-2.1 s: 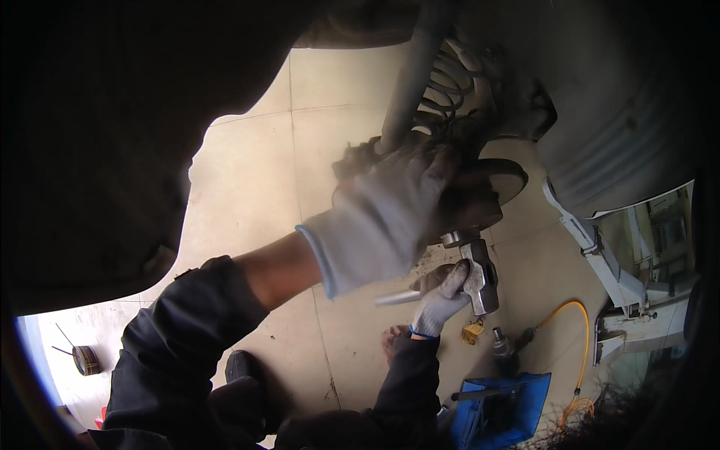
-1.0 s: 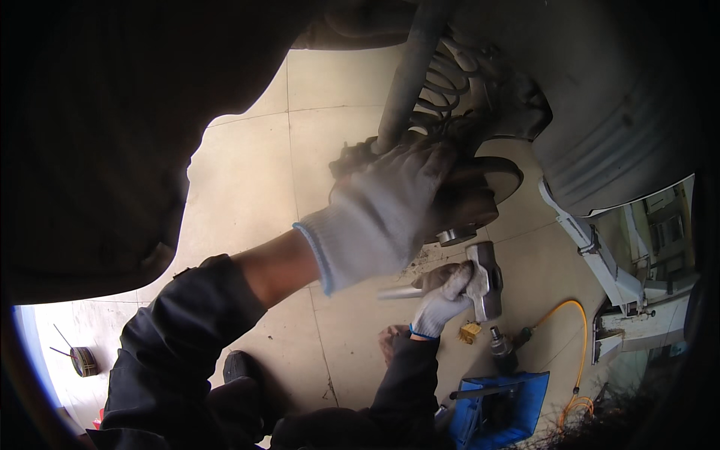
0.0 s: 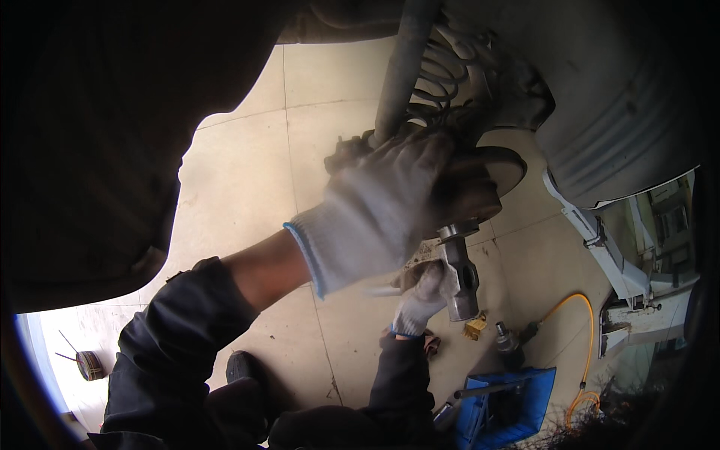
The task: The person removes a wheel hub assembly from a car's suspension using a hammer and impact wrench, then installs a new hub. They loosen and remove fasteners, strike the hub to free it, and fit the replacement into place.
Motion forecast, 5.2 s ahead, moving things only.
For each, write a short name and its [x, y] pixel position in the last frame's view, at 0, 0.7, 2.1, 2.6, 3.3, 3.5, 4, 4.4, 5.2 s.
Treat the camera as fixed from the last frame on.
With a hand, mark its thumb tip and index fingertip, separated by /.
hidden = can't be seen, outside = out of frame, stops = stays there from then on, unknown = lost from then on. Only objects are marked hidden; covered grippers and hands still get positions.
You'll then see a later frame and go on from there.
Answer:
steel-headed hammer: [456, 279] [477, 272] [352, 343] [353, 356] stops
round flanged wheel hub: hidden hidden [174, 341] [174, 340] [364, 397] [362, 402] [339, 406] [341, 407] [381, 386]
brown rag: [429, 343] [429, 343] [429, 343] [393, 352] [443, 407] [448, 397] [436, 401] [445, 396] [461, 339]
left hand: [476, 207]/[454, 144] [398, 209]/[450, 135] [167, 345]/[143, 327] [188, 342]/[166, 331] [354, 408]/[379, 376] [347, 418]/[376, 387] [328, 428]/[366, 393] [323, 431]/[369, 389] [361, 407]/[378, 358]
right hand: [438, 264]/[434, 262] [455, 255]/[445, 264] [363, 360]/[370, 346] [386, 353]/[387, 334] [394, 435]/[429, 374] [384, 445]/[428, 382] outside/[357, 443] outside/[369, 437] [422, 373]/[425, 338]

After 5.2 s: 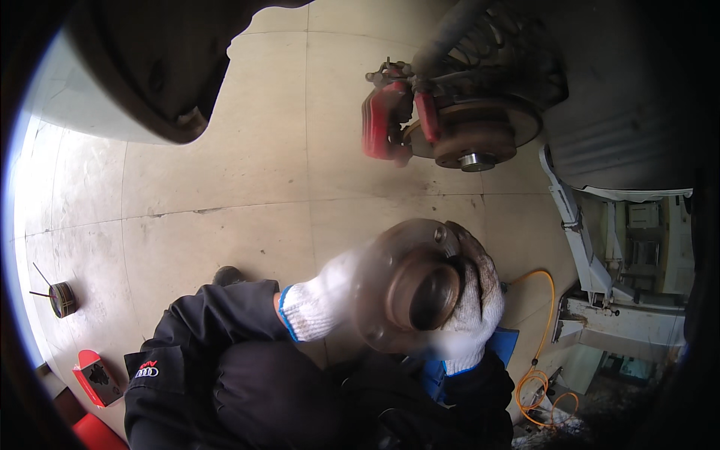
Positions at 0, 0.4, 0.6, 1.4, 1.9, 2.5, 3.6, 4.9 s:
round flanged wheel hub: [412, 287] [387, 300] [367, 308] [219, 218] [128, 231] hidden hidden hidden
brown rag: [464, 264] [448, 279] [414, 273] [399, 272] stops
left hand: [384, 312]/[402, 262] [370, 332]/[409, 276] [347, 325]/[394, 278] [220, 203]/[217, 207] [139, 213]/[120, 207] [362, 303]/[341, 281] [378, 295]/[373, 281] [425, 296]/[426, 282]
right hand: [456, 271]/[460, 238] [444, 311]/[456, 263] [392, 365]/[431, 290] [406, 331]/[424, 307] [436, 333]/[445, 324] [466, 310]/[475, 302] [453, 369]/[454, 374] [475, 367]/[479, 365]

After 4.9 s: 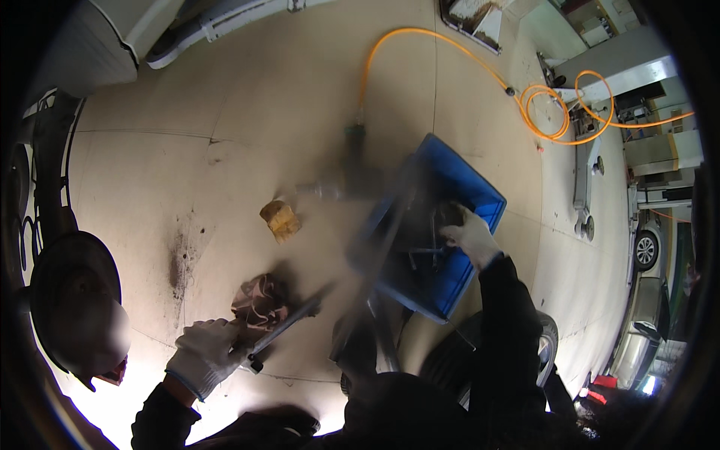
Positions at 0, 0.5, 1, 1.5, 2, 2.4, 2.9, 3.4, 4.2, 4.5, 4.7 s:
dark round metal cap: [449, 218] [359, 273] [325, 297] [436, 230] hidden hidden hidden hidden hidden hidden hidden
left hand: [251, 347]/[243, 328] [305, 325]/[295, 280] [324, 300]/[325, 276] [370, 297]/[356, 254] [313, 321]/[307, 305] [308, 294]/[297, 281] [311, 290]/[304, 264] [286, 300]/[275, 274] [172, 437]/[165, 414] [176, 429]/[165, 407] [190, 435]/[174, 412]
right hand: [442, 231]/[452, 208] [361, 313]/[348, 250] [320, 328]/[336, 269] [439, 243]/[445, 222] [445, 226]/[444, 219] [412, 240]/[412, 240] [408, 245]/[409, 245] [415, 235]/[418, 233] [209, 393]/[180, 379] [194, 405]/[175, 388] [197, 409]/[175, 388]

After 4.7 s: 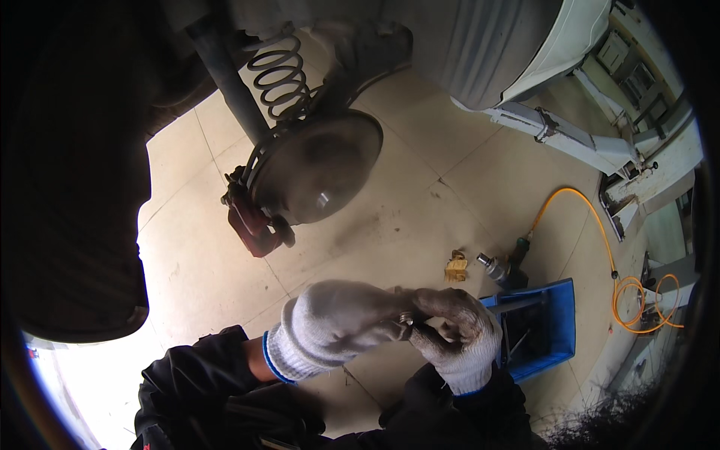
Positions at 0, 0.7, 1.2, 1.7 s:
steel-headed hammer: hidden [351, 334] [351, 339] [368, 345]
left hand: [393, 343]/[405, 315] [308, 323]/[318, 316] [278, 364]/[279, 361] [296, 347]/[300, 341]
right hand: [402, 330]/[424, 299] [380, 341]/[380, 319] [369, 336]/[368, 333] [383, 354]/[385, 343]

